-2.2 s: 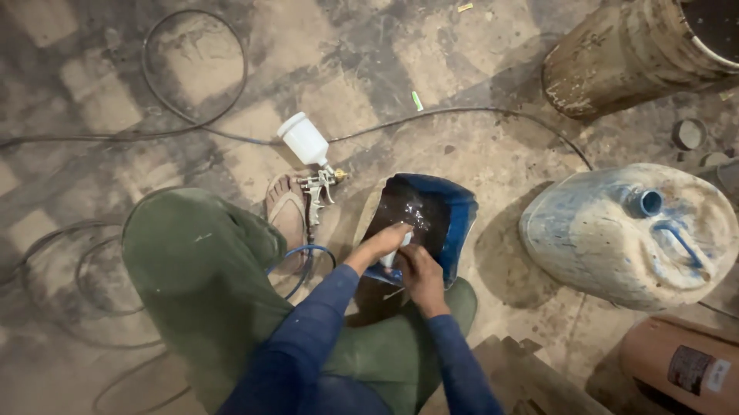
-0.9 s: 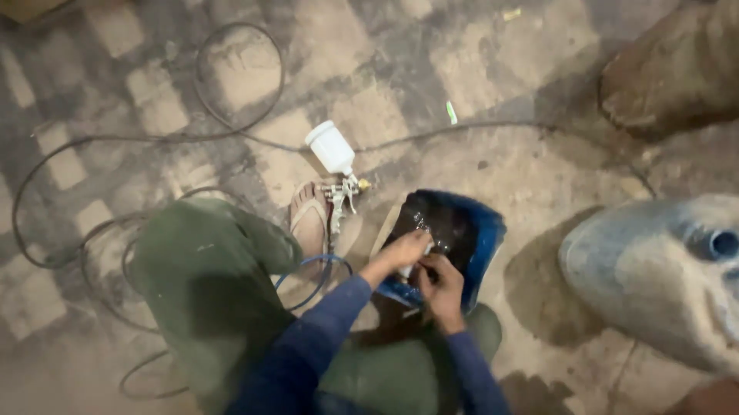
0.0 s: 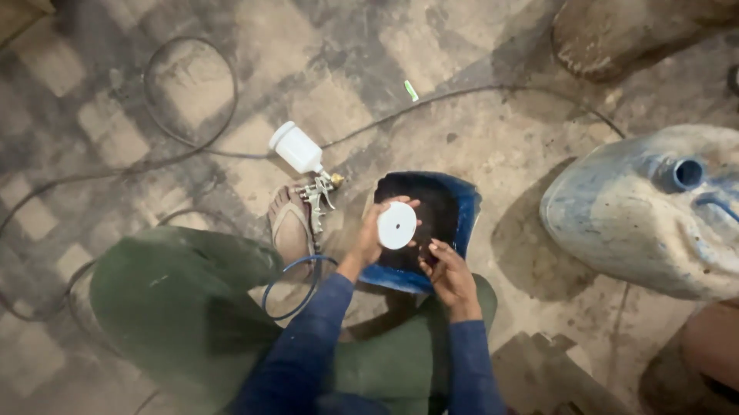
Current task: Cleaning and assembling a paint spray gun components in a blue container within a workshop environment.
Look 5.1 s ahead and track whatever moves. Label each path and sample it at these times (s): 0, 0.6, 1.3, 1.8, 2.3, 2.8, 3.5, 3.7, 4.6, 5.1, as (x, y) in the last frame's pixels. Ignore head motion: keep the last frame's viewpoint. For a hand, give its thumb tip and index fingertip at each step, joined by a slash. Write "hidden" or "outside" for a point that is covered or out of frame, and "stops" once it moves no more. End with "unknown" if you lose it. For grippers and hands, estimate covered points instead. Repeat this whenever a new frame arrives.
paint spray gun with white cup: (308, 169) (308, 169) (308, 169) (308, 169) (311, 146) (400, 209) (277, 93) (147, 56) (264, 19) (452, 229)
round white cup lid: (396, 226) (396, 227) (407, 207) (390, 152) stops
brass air cap: (337, 179) (337, 179) (337, 179) (337, 171) (338, 163) (347, 153) (386, 115) (318, 73) hidden hidden
left hand: (386, 205)/(408, 198) (380, 202)/(412, 199) (425, 221)/(410, 188) (339, 146)/(319, 147) (331, 190)/(324, 190) (369, 211)/(365, 192) (351, 173)/(352, 156) (290, 142)/(307, 143) (284, 136)/(291, 70) (378, 256)/(384, 221)
right hand: (434, 246)/(430, 240) (428, 246)/(427, 241) (415, 249)/(424, 237) (421, 247)/(427, 240) (419, 247)/(425, 241) (426, 248)/(431, 243) (430, 256)/(433, 250) (432, 253)/(436, 248) (435, 229)/(440, 217) (473, 202)/(502, 158)

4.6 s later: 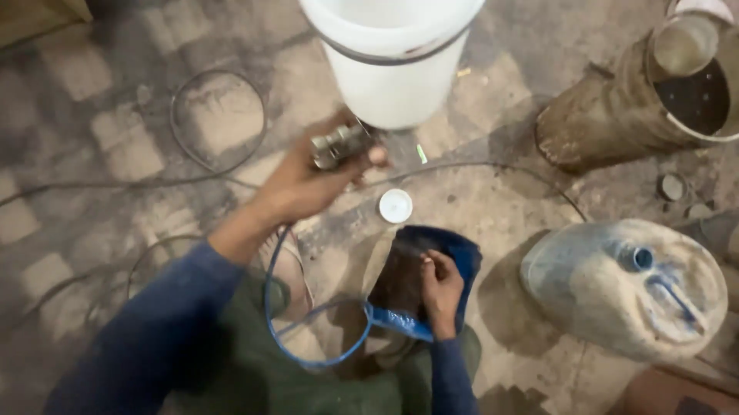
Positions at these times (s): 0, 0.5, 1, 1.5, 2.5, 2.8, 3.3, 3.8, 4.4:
paint spray gun with white cup: (379, 86) (462, 246) (466, 208) (463, 197) (469, 197) (449, 193) (431, 173) (438, 185) (423, 200)
brass air cap: hidden hidden hidden (437, 236) (450, 269) (452, 274) (413, 279) hidden hidden
left hand: (381, 158)/(381, 119) (403, 268)/(405, 241) (424, 242)/(412, 211) (428, 234)/(414, 208) (431, 236)/(414, 220) (421, 226)/(404, 233) (408, 210)/(386, 218) (408, 224)/(397, 203) (401, 232)/(380, 216)
right hand: (426, 260)/(429, 252) (475, 227)/(495, 197) (423, 246)/(427, 233) (444, 232)/(433, 225) (469, 251)/(453, 231) (468, 251)/(450, 251) (412, 277)/(409, 265) (373, 290)/(375, 277) (399, 285)/(404, 265)

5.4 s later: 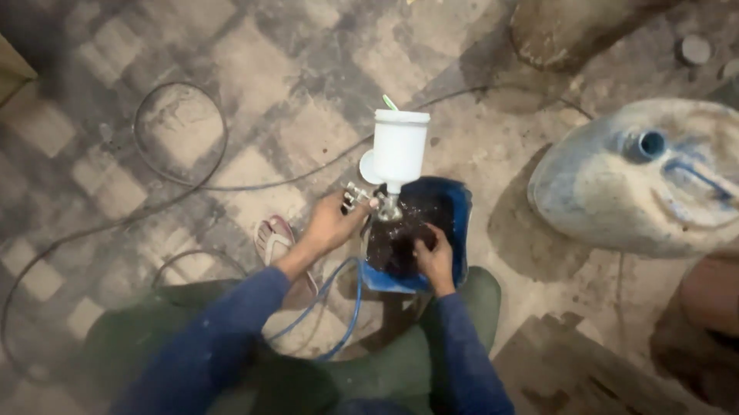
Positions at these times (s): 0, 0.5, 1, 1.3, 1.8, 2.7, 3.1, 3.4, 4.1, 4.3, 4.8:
paint spray gun with white cup: (390, 171) (403, 190) (400, 193) (392, 185) (390, 188) (388, 185) (387, 183) (387, 176) (392, 190) (400, 197) (396, 189)
dark red scouring pad: (423, 237) (431, 243) (415, 221) (416, 231) (423, 227) (431, 232) (422, 231) (426, 230) (427, 234) (428, 223) (415, 247)
left hand: (372, 203)/(350, 200) (399, 218)/(391, 225) (395, 219)/(388, 229) (389, 215)/(383, 229) (390, 214)/(385, 230) (388, 212)/(383, 229) (386, 209)/(383, 232) (385, 210)/(383, 231) (392, 218)/(387, 228) (397, 221)/(387, 225) (394, 214)/(387, 222)
right hand: (416, 243)/(425, 230) (428, 236)/(428, 229) (418, 209)/(412, 216) (419, 228)/(421, 230) (419, 227)/(423, 222) (424, 231)/(423, 230) (414, 226)/(419, 224) (422, 233)/(429, 228) (419, 226)/(421, 223) (421, 214)/(425, 214) (411, 240)/(417, 234)

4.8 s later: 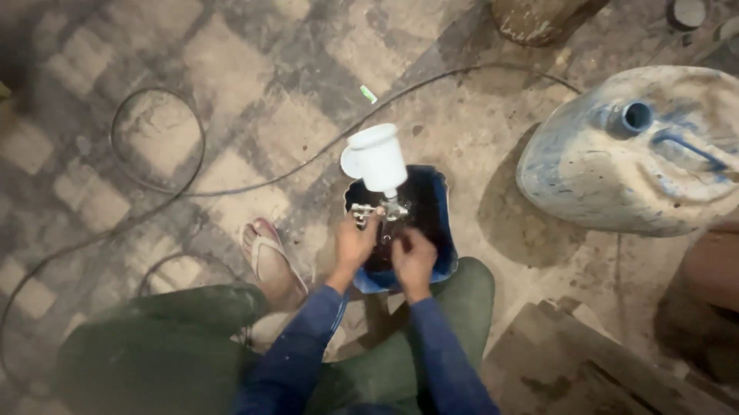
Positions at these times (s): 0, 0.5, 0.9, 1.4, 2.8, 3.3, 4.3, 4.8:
paint spray gun with white cup: (380, 182) (384, 176) (414, 194) (378, 232) (368, 247) (363, 268) (360, 264) (357, 261)
dark red scouring pad: (404, 240) (416, 213) (416, 218) (401, 212) (418, 216) (400, 239) (411, 243) (408, 243)
left hand: (379, 208)/(373, 216) (381, 206)/(374, 211) (390, 222)/(379, 213) (358, 220)/(367, 224) (362, 225)/(349, 214) (365, 238)/(360, 232) (358, 233)/(355, 227) (359, 233)/(357, 227)
right hand: (400, 234)/(405, 226) (412, 207)/(414, 203) (420, 196)/(406, 210) (389, 211)/(386, 205) (409, 215)/(409, 213) (390, 234)/(393, 231) (408, 246)/(413, 238) (401, 239)/(400, 235)

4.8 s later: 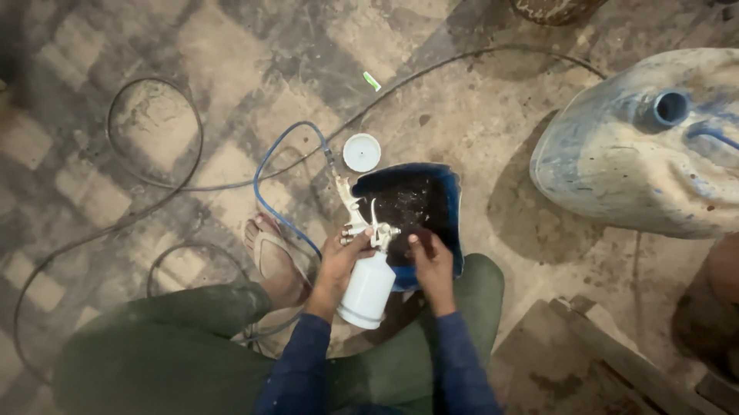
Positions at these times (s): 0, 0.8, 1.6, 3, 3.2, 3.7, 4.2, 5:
paint spray gun with white cup: (367, 261) (370, 257) (370, 259) (362, 250) (363, 251) (362, 247) (368, 248) (366, 242)
dark red scouring pad: (420, 241) (401, 254) (418, 232) (423, 232) (415, 230) (419, 228) (420, 230) (394, 240)
left hand: (369, 232)/(366, 225) (367, 222)/(369, 219) (375, 231)/(372, 221) (356, 220)/(360, 220) (360, 221)/(366, 224) (360, 215)/(367, 223) (364, 218)/(370, 223) (357, 216)/(360, 217)
right hand: (413, 237)/(412, 232) (394, 250)/(398, 243) (413, 228)/(409, 226) (415, 231)/(420, 226) (408, 225)/(411, 219) (414, 234)/(418, 223) (413, 224)/(414, 219) (388, 239)/(394, 235)

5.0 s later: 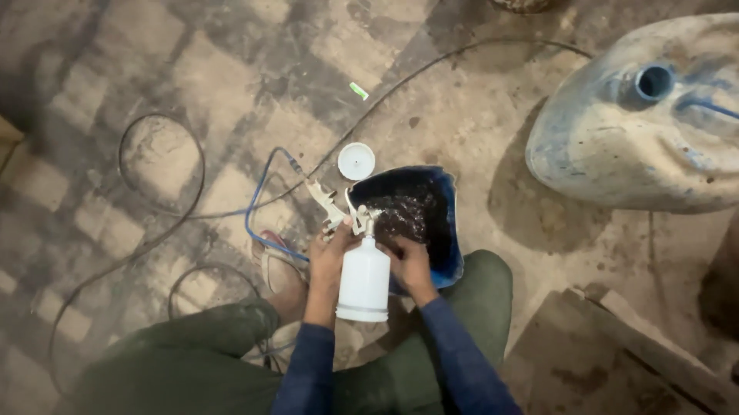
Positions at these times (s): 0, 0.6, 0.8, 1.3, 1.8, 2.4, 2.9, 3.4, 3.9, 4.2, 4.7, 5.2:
paint spray gun with white cup: (360, 249) (359, 263) (374, 266) (345, 240) (338, 191) (368, 199) (353, 192) (343, 200) (356, 204) (361, 206) (346, 201) (346, 203)
dark red scouring pad: (390, 244) (405, 232) (409, 226) (408, 229) (410, 228) (417, 217) (392, 247) (410, 241) (404, 230) (401, 214) (392, 234) (418, 234)
left hand: (349, 223)/(353, 224) (350, 235)/(327, 208) (339, 239)/(350, 219) (343, 246)/(343, 234) (348, 227)/(353, 234) (372, 234)/(369, 239) (362, 222)/(362, 238) (351, 226)/(356, 244) (363, 226)/(366, 248) (369, 230)/(363, 238) (357, 222)/(360, 240) (343, 224)/(358, 238)
right hand: (384, 244)/(390, 239) (400, 227)/(394, 219) (404, 222)/(398, 216) (409, 218)/(401, 217) (405, 231)/(411, 224) (407, 213)/(405, 218) (394, 251)/(394, 234) (409, 242)/(414, 233) (395, 221)/(397, 217) (398, 210)/(398, 225) (392, 236)/(391, 219) (417, 238)/(420, 228)

